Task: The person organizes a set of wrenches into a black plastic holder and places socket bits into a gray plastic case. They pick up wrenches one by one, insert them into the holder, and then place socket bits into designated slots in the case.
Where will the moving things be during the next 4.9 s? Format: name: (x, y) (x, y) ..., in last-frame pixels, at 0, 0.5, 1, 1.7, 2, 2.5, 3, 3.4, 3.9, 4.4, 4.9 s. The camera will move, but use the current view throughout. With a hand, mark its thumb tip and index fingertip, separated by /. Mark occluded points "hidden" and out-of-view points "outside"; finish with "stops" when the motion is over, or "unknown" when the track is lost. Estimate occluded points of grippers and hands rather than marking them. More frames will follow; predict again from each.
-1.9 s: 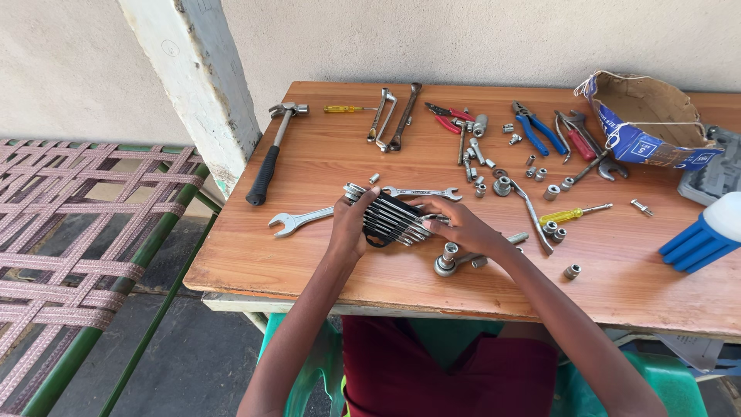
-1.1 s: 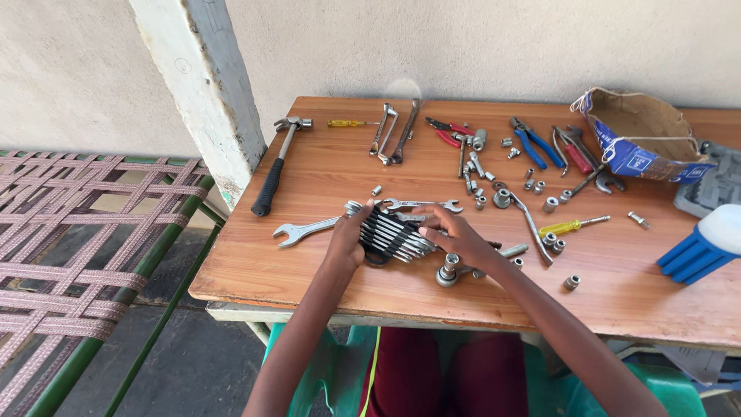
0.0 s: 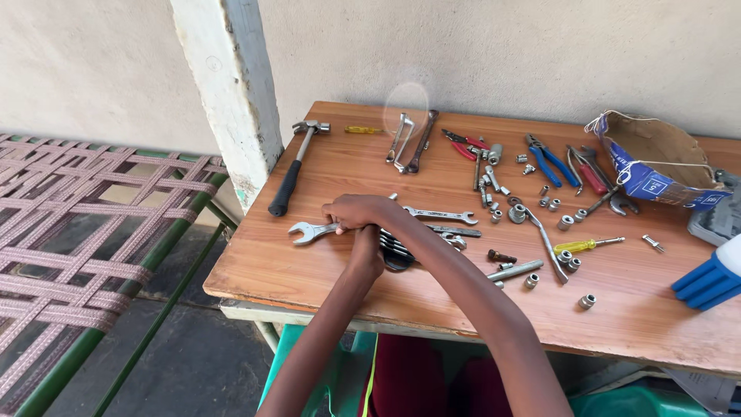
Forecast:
black holder with wrench set: (395, 249) (402, 245) (418, 242) (410, 242) (409, 246) (410, 246) (409, 247) (409, 248) (410, 250) (408, 245) (401, 239)
large open-end wrench: (331, 228) (310, 173) (415, 198) (408, 218) (407, 223) (414, 227) (414, 228) (415, 231) (415, 233) (412, 229) (403, 222)
left hand: (379, 217)/(381, 209) (392, 223)/(395, 220) (409, 219)/(403, 217) (372, 203)/(390, 208) (393, 210)/(389, 215) (394, 211)/(387, 214) (391, 211)/(387, 216) (392, 216)/(392, 220) (395, 216)/(390, 218) (391, 213)/(378, 213) (383, 208)/(370, 211)
right hand: (339, 234)/(332, 222) (319, 181)/(305, 161) (416, 203)/(406, 185) (408, 225)/(407, 214) (404, 231)/(407, 220) (427, 234)/(417, 223) (430, 236)/(427, 232) (428, 241)/(423, 235) (430, 245)/(424, 235) (427, 237)/(424, 229) (433, 232)/(426, 235)

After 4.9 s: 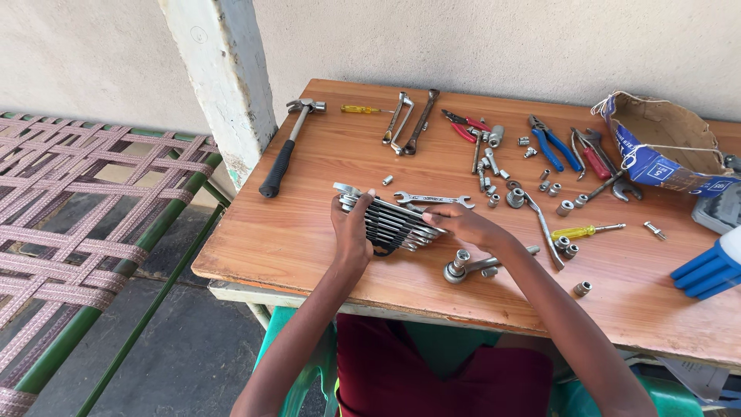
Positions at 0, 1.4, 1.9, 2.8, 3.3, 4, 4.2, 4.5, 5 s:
black holder with wrench set: (390, 226) (380, 221) (382, 230) (383, 228) (383, 230) (373, 226) (369, 223) (366, 218) (358, 230)
large open-end wrench: (393, 208) (387, 208) (384, 229) (385, 227) (384, 229) (377, 225) (374, 221) (374, 217) hidden
left hand: (371, 194)/(358, 196) (349, 182)/(352, 188) (342, 206)/(350, 197) (344, 209)/(351, 200) (344, 211)/(352, 200) (344, 208)/(351, 197) (345, 205)/(352, 194) (344, 193)/(354, 193) (346, 174)/(340, 179)
right hand: (423, 219)/(416, 222) (419, 225)/(420, 207) (411, 258)/(409, 228) (413, 254)/(409, 225) (424, 218)/(421, 215) (381, 245)/(395, 218) (378, 238)/(391, 215) (379, 232)/(387, 219) (366, 220)/(374, 224)

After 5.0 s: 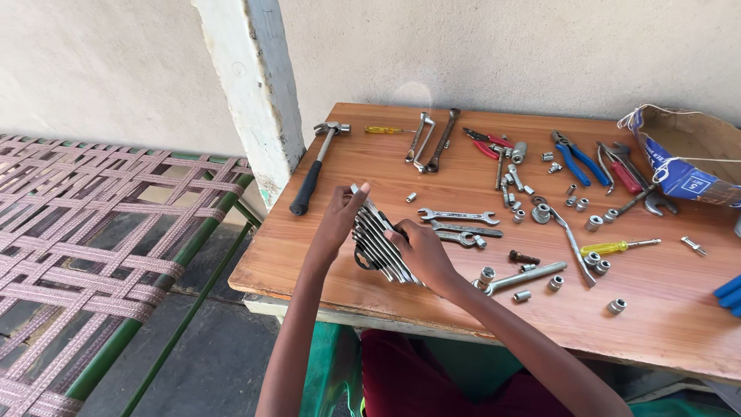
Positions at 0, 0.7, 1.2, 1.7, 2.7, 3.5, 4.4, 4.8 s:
black holder with wrench set: (379, 241) (388, 239) (381, 231) (361, 207) (692, 281) outside outside (729, 294)
left hand: (367, 186)/(361, 191) (382, 230)/(363, 247) (378, 199)/(364, 212) (372, 179)/(346, 181) outside/(734, 237) outside (729, 265)/outside (457, 156)/(443, 166)
right hand: (386, 231)/(395, 235) (401, 222)/(393, 241) (396, 223)/(384, 238) (511, 244)/(496, 244) outside/(736, 257) outside outside outside

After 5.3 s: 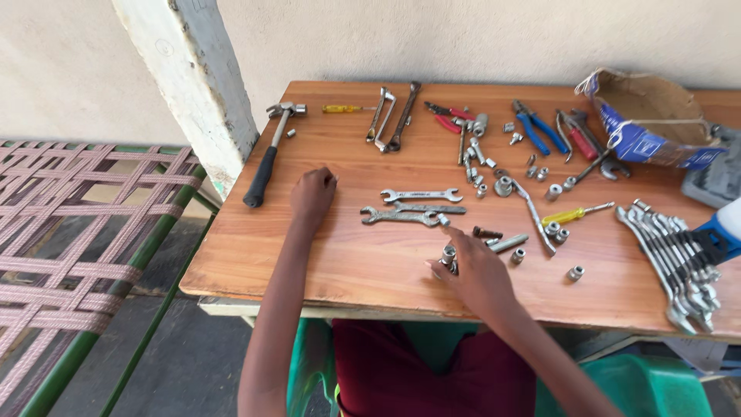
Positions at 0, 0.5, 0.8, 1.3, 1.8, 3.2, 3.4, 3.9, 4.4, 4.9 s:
chrome ratchet handle: (496, 248) (488, 249) (492, 246) (489, 244) (489, 244) (483, 244) (485, 246) stops
left hand: (336, 179)/(330, 183) (336, 178)/(330, 180) (370, 176)/(372, 176) (442, 256)/(457, 242) (436, 232)/(438, 216) (445, 273)/(437, 253) (444, 276)/(436, 255) stops
right hand: (429, 263)/(448, 228) (429, 267)/(449, 245) (429, 272)/(452, 255) (440, 269)/(443, 249) (437, 269)/(445, 254) (444, 264)/(450, 249) stops

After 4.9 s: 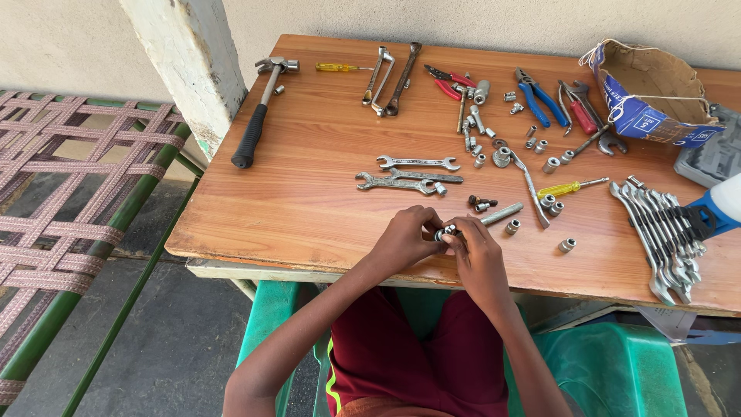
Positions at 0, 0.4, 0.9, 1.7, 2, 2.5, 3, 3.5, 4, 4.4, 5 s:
chrome ratchet handle: (485, 221) (489, 221) (485, 218) (476, 223) (482, 223) (504, 212) (512, 195) (518, 181) (523, 183) (526, 188) (481, 216)
chrome socket bit: (449, 231) (449, 227) (445, 226) (488, 198) (507, 219) hidden hidden hidden hidden hidden hidden
gray plastic socket case: (712, 153) (712, 153) (712, 153) (712, 153) (712, 153) (712, 153) (712, 153) outside outside outside outside
left hand: (447, 248)/(439, 231) (447, 247)/(436, 230) (445, 246)/(433, 225) (447, 248)/(427, 226) (445, 246)/(429, 225) (446, 244)/(437, 223) (447, 245)/(438, 223) (450, 248)/(438, 225) (450, 248)/(439, 227) (449, 247)/(438, 224) (379, 185)/(372, 167)
right hand: (447, 237)/(450, 223) (456, 222)/(455, 219) (437, 234)/(447, 223) (477, 204)/(484, 191) (501, 228)/(500, 205) outside (739, 200)/outside outside outside outside (674, 64)/(670, 50)

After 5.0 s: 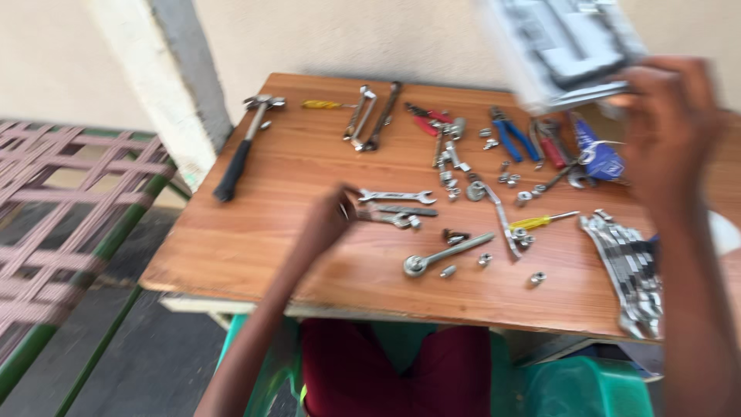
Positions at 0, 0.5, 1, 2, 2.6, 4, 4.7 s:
chrome socket bit: hidden hidden hidden (363, 205) (340, 222) (353, 208) (350, 221)
gray plastic socket case: (562, 46) (239, 211) (269, 225) (294, 221) stops
left hand: (364, 212)/(357, 193) (108, 180)/(164, 168) (184, 223)/(182, 221) (225, 213)/(214, 239) (166, 195)/(171, 209) (314, 211)/(303, 186) (317, 226)/(306, 210)
right hand: (630, 103)/(624, 91) (363, 220)/(343, 214) (377, 234)/(358, 234) (355, 217)/(351, 200) (336, 221)/(330, 211) (355, 217)/(342, 206) (357, 225)/(351, 221)

